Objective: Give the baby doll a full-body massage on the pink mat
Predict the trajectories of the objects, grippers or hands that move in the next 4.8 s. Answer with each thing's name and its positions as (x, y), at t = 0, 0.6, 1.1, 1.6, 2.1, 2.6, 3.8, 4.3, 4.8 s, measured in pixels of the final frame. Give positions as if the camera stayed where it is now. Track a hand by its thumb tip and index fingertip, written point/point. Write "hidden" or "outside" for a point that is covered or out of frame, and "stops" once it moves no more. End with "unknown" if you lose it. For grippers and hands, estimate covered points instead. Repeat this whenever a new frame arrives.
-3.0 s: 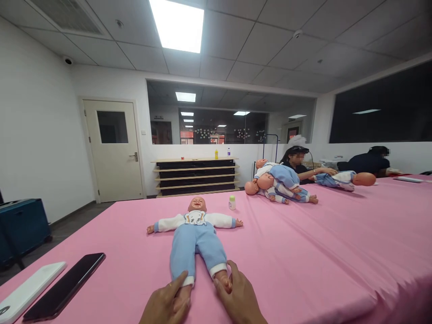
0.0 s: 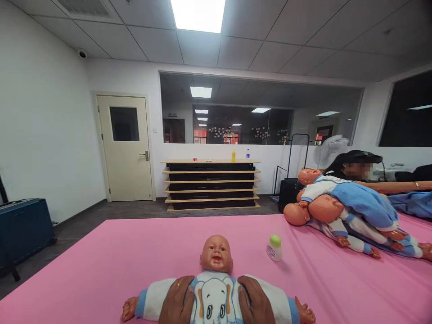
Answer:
baby doll in blue and white elephant romper: (215, 305) (215, 307) (215, 309) (215, 309) (215, 312) (215, 314) outside outside outside

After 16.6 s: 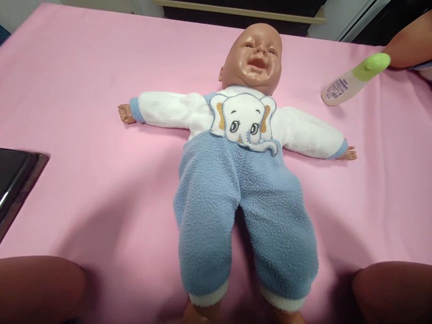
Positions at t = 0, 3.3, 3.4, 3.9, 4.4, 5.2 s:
baby doll in blue and white elephant romper: (242, 157) (242, 157) (242, 157) (242, 146) (243, 145) (245, 131)

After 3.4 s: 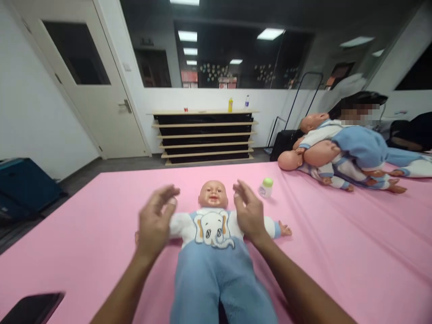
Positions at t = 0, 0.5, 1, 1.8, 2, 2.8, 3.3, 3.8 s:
baby doll in blue and white elephant romper: (213, 250) (213, 248) (213, 247) (213, 238) stops
left hand: (175, 201)/(176, 188) (199, 220)/(202, 211) (199, 220)/(202, 212) (199, 222)/(200, 211) (197, 221)/(196, 213) (186, 224)/(183, 215) stops
right hand: (235, 197)/(238, 182) (230, 211)/(226, 201) (232, 213)/(226, 204) (231, 214)/(224, 210) (231, 215)/(226, 218) (238, 219)/(238, 213) stops

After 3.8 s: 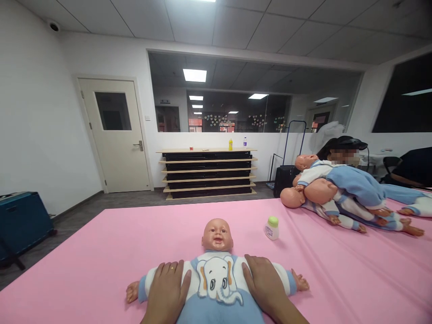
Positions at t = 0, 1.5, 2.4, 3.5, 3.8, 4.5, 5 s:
left hand: (188, 271)/(186, 264) (189, 271)/(187, 264) (189, 271)/(186, 267) (189, 270)/(181, 278) (188, 271)/(177, 278) (175, 268)/(166, 281) (177, 267)/(169, 285)
right hand: (245, 264)/(244, 260) (246, 264)/(244, 258) (245, 264)/(244, 259) (249, 261)/(253, 269) (253, 261)/(261, 269) (262, 259)/(269, 270) (262, 257)/(266, 274)

